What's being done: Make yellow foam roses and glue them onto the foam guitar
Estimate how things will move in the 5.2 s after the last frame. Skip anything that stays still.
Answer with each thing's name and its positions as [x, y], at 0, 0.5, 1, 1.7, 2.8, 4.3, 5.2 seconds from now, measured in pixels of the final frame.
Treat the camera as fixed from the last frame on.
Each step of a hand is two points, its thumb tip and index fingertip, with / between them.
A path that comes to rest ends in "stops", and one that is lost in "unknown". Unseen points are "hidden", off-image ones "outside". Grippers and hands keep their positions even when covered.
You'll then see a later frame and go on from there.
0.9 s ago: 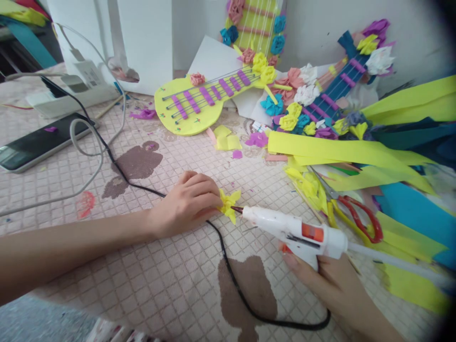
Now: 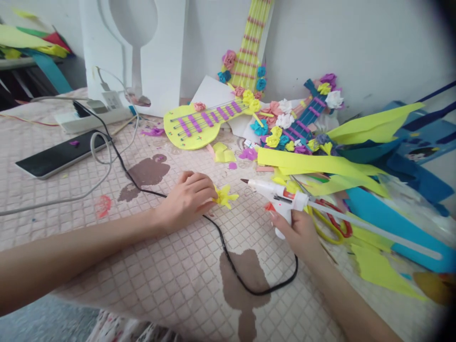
white hot glue gun: [281, 199] [260, 217] [256, 218] [280, 183] [267, 178] stops
yellow foam rose: [224, 197] [223, 192] [225, 192] [224, 196] [229, 207] [230, 213] [228, 214]
thin wooden stick: [324, 248] [324, 248] [324, 248] [324, 248] [324, 248] [247, 218] [246, 219]
left hand: [217, 201]/[217, 201] [218, 198]/[219, 196] [217, 198]/[217, 198] [218, 198]/[217, 198] [221, 209]/[223, 209] [222, 213]/[222, 212] [222, 214]/[223, 210]
right hand: [271, 212]/[270, 217] [255, 234]/[256, 230] [253, 236]/[255, 235] [270, 193]/[273, 200] [305, 197]/[304, 200] [241, 224]/[243, 222] [245, 223]/[244, 228]

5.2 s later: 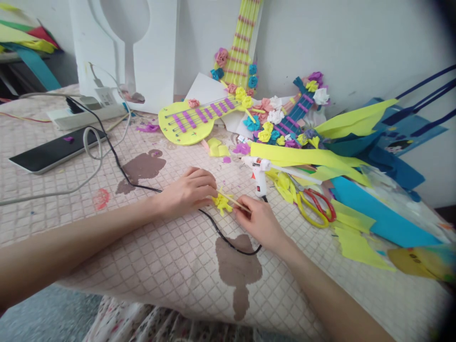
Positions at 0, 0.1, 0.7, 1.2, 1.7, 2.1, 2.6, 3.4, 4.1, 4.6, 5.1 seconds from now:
thin wooden stick: [239, 204] [239, 204] [239, 202] [232, 211] [234, 210] [241, 205] [237, 206] [235, 206] [274, 205] [276, 208] [277, 210]
left hand: [217, 202]/[218, 198] [215, 200]/[215, 198] [216, 207]/[217, 195] [214, 211]/[217, 195] [213, 213]/[219, 194] [215, 212]/[220, 195] [211, 203]/[220, 194] [214, 201]/[219, 193] [221, 214]/[224, 211] [220, 211]/[224, 209] [223, 209]/[223, 209]

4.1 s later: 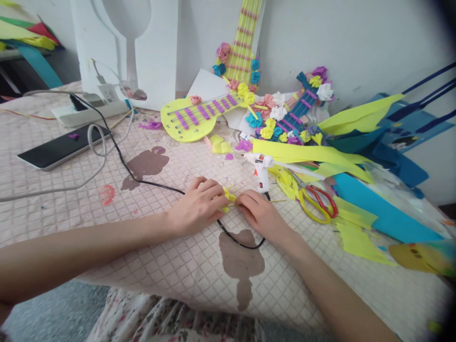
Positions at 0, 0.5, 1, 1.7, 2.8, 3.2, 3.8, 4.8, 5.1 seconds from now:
thin wooden stick: [276, 200] [279, 203] [280, 205] [277, 206] [279, 211] [280, 213] [281, 214] [295, 194] hidden
right hand: [241, 207]/[234, 208] [242, 206]/[235, 207] [240, 208]/[235, 207] [230, 208]/[231, 209] [230, 210]/[228, 210] [230, 210]/[228, 210] [231, 208]/[230, 210] [297, 198]/[299, 199] [269, 183]/[275, 173]

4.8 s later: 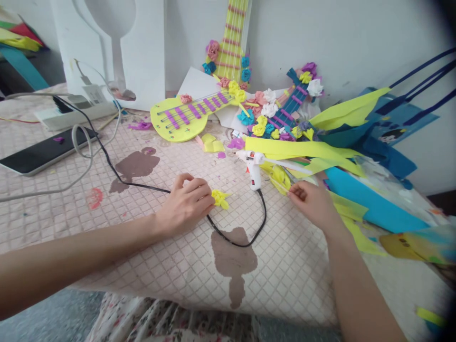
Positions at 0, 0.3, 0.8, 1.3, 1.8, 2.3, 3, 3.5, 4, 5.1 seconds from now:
white hot glue gun: [252, 162] [252, 162] [267, 166] [260, 202] [255, 202] [254, 201] [258, 202] [262, 181] [264, 165] [261, 166]
thin wooden stick: [286, 190] hidden hidden hidden hidden hidden hidden hidden hidden [293, 210]
right hand: [289, 194]/[291, 195] [260, 180]/[266, 170] [259, 180]/[260, 191] [261, 221]/[265, 226] [256, 222]/[258, 223] [254, 221]/[259, 225] [259, 222]/[262, 225] unknown

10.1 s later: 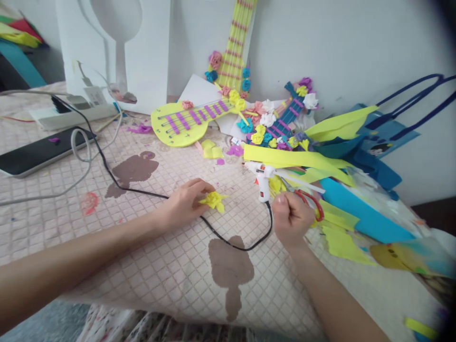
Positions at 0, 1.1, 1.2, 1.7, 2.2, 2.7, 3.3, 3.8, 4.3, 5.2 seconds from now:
thin wooden stick: hidden hidden hidden hidden [295, 204] [242, 206] [235, 207] [234, 210] [233, 209] [237, 224]
left hand: [206, 205]/[216, 195] [203, 200]/[214, 188] [202, 199]/[213, 187] [198, 198]/[212, 185] [202, 198]/[212, 183] [205, 201]/[215, 188] [210, 201]/[223, 188] [208, 201]/[220, 190] [212, 202]/[221, 189] [213, 204]/[221, 189]
right hand: [277, 198]/[281, 216] [275, 200]/[278, 200] [279, 201]/[280, 199] [282, 202]/[281, 203] [295, 217]/[296, 221] [252, 210]/[241, 208] [245, 212]/[231, 208] [237, 212]/[226, 211] [236, 214]/[222, 211] [225, 219]/[221, 211]

